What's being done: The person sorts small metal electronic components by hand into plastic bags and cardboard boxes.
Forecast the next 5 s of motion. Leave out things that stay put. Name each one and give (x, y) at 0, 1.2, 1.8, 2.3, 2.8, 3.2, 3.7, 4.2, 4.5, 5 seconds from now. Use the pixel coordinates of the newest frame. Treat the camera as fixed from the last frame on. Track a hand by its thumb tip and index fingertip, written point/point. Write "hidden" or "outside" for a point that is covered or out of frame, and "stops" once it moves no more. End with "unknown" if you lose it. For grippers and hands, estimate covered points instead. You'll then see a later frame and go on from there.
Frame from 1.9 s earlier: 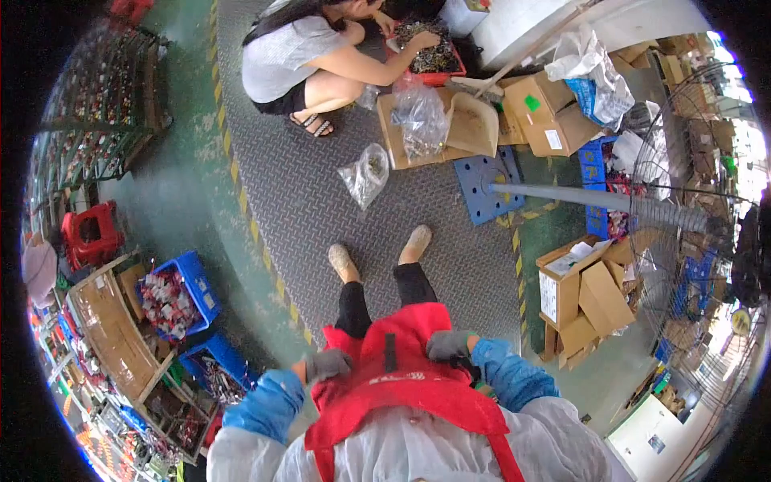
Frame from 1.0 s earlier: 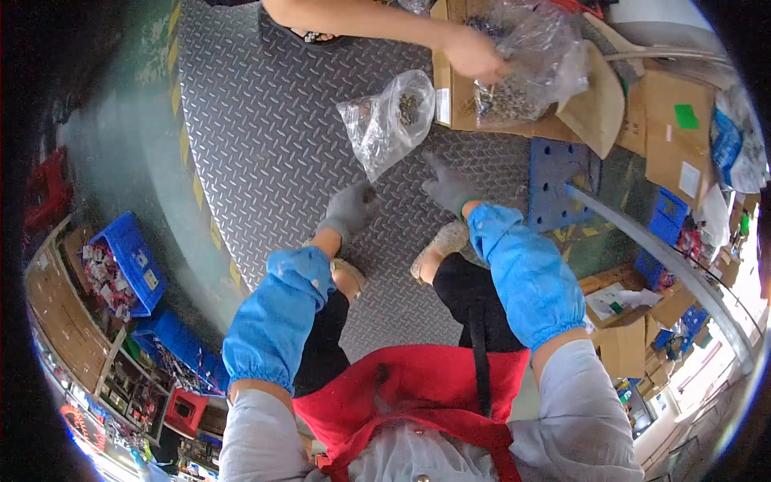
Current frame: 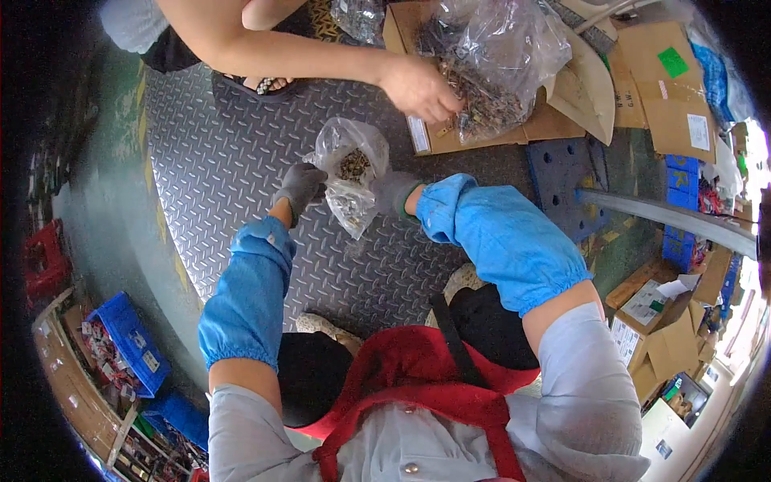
small clear plastic bag of metal parts: (351, 175) (320, 165) (331, 157) (337, 162) (285, 158) (314, 143) (323, 139) (315, 141) stops
left hand: (326, 173)/(325, 177) (304, 150)/(301, 158) (315, 139)/(333, 133) (314, 153)/(320, 165) (238, 129)/(252, 133) (265, 135)/(278, 137) (273, 138)/(285, 144) (278, 131)/(290, 143) (285, 128)/(292, 141) (285, 129)/(294, 138)
right hand: (378, 202)/(378, 193) (344, 187)/(345, 177) (344, 144)/(345, 143) (354, 126)/(355, 125) (331, 124)/(319, 118) (355, 137)/(350, 135) (354, 137)/(355, 131) (356, 138)/(353, 115) (356, 146)/(354, 129) (344, 155)/(340, 145)

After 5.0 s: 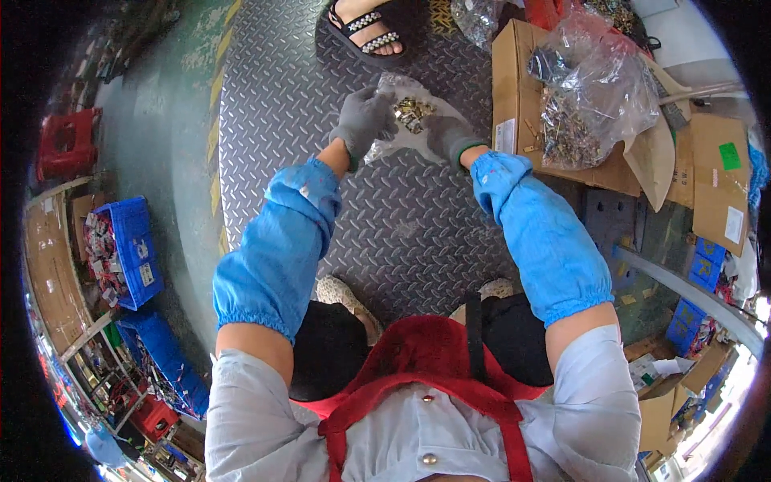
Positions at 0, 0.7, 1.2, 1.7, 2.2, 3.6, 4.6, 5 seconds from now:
small clear plastic bag of metal parts: (407, 117) (401, 114) (394, 119) (420, 117) (414, 116) (429, 111) (434, 119) (436, 119)
left hand: (388, 90)/(392, 102) (390, 93)/(391, 103) (367, 107)/(370, 116) (392, 105)/(393, 112) (392, 107)/(391, 116) (417, 112)/(416, 120) (410, 112)/(405, 119) (408, 116)/(405, 121)
right hand: (426, 138)/(423, 127) (417, 112)/(417, 109) (400, 102)/(398, 96) (433, 117)/(437, 114) (425, 115)/(423, 107) (444, 122)/(452, 118) (546, 116)/(540, 115) (540, 127)/(537, 124)

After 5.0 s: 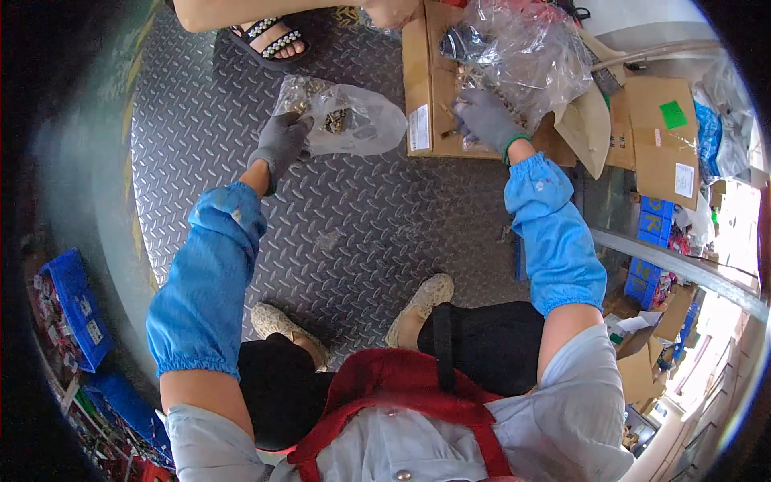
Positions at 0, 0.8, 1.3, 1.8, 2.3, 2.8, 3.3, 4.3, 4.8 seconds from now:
small clear plastic bag of metal parts: (339, 118) (320, 122) (307, 116) (314, 113) (316, 110) (320, 119) (323, 123) (326, 125) (316, 128)
large clear plastic bag of metal parts: (522, 70) (522, 70) (522, 70) (522, 70) (522, 70) (522, 70) (522, 70) (587, 156) (521, 219)
bunch of small brass pieces: (454, 114) (376, 217) stops
left hand: (308, 120)/(307, 127) (288, 115)/(285, 125) (281, 117)/(278, 123) (289, 111)/(285, 118) (287, 111)/(288, 119) (293, 113)/(294, 122) (283, 112)/(280, 120) (294, 120)/(290, 129) (284, 131)/(283, 139)
right hand: (454, 109)/(450, 106) (355, 177)/(362, 166) (323, 118)/(323, 113) (337, 106)/(336, 103) (329, 119)/(337, 117) (334, 127)/(335, 118) (553, 65)/(554, 60) (658, 172)/(638, 155) (530, 230)/(527, 222)

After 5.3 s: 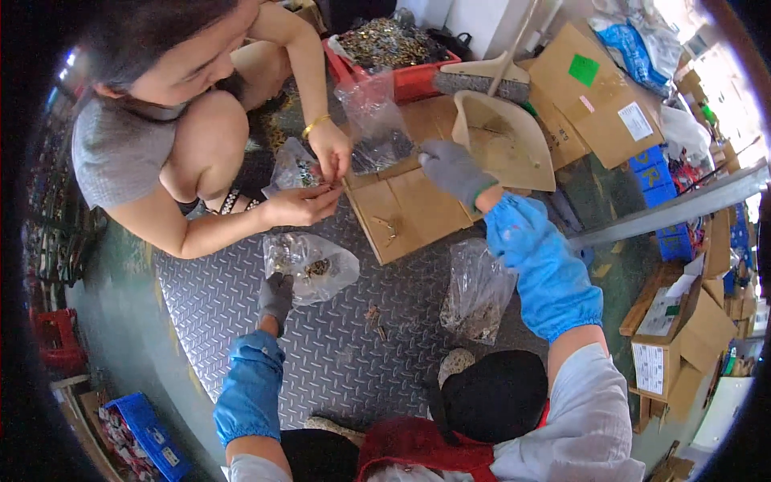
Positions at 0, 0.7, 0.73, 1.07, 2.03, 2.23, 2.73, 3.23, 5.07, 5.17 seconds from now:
right hand: (424, 156)/(422, 154) (472, 182)/(471, 181) (459, 187)/(457, 185) (386, 262)/(382, 256) (390, 336)/(386, 327) (387, 336)/(380, 323) (391, 337)/(387, 329) (392, 337)/(387, 331) (407, 329)/(406, 323) (409, 332)/(407, 328)

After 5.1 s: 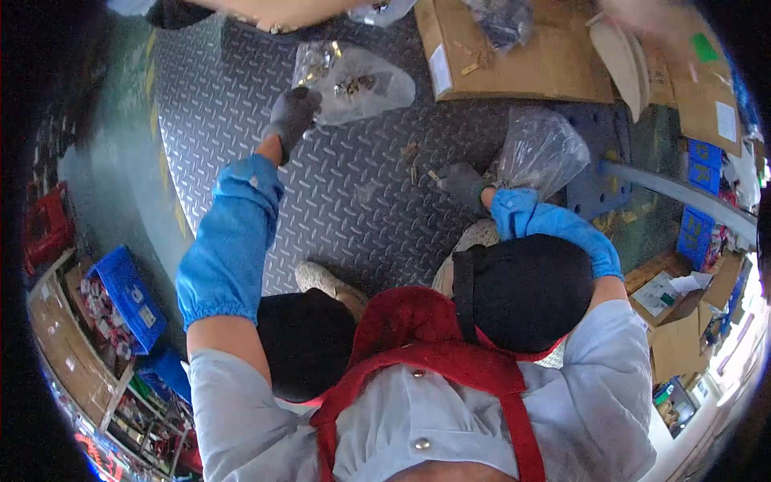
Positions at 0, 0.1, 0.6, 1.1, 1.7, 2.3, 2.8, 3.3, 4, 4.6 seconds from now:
small clear plastic bag of metal parts: (349, 83) (344, 87) (334, 94) (335, 85) (339, 85) (339, 83) (338, 81) (328, 90) (331, 93) (341, 90)
right hand: (435, 186)/(434, 179) (434, 190)/(431, 185) (423, 183)/(419, 176) (346, 110)/(339, 106) (357, 95)/(356, 84) (355, 82)/(366, 80) (333, 76)/(337, 69) (347, 88)/(348, 87) (386, 102)/(398, 91) (488, 26)/(494, 14)

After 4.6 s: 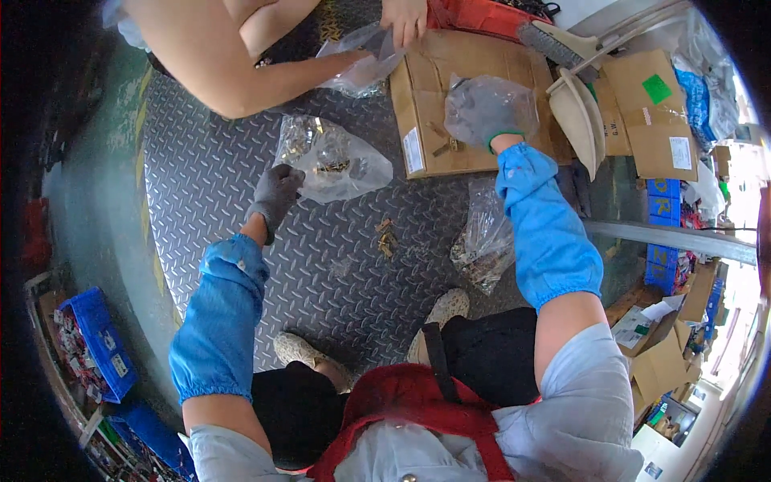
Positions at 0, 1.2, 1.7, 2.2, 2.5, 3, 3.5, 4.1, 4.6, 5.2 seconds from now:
small clear plastic bag of metal parts: (329, 160) (325, 157) (311, 146) (300, 155) (318, 147) (321, 148) (328, 148) stops
small metal component: hidden hidden hidden hidden hidden (343, 134) (331, 148) (334, 138) (332, 140) (318, 136)
left hand: (299, 175)/(299, 181) (302, 158)/(304, 163) (287, 127)/(294, 128) (284, 137)/(290, 141) (296, 135)/(301, 138) (285, 144)/(291, 148) (323, 153)/(312, 149) (331, 145)/(327, 143) (324, 140)/(335, 143) (318, 150)/(325, 141)
right hand: (467, 103)/(473, 91) (365, 162)/(368, 156) (335, 137)/(336, 131) (321, 136)/(328, 120) (346, 135)/(350, 122) (344, 144)/(347, 140) (339, 149)/(342, 143) (341, 144)/(345, 135) (337, 150)/(339, 138) (329, 145)/(324, 128)

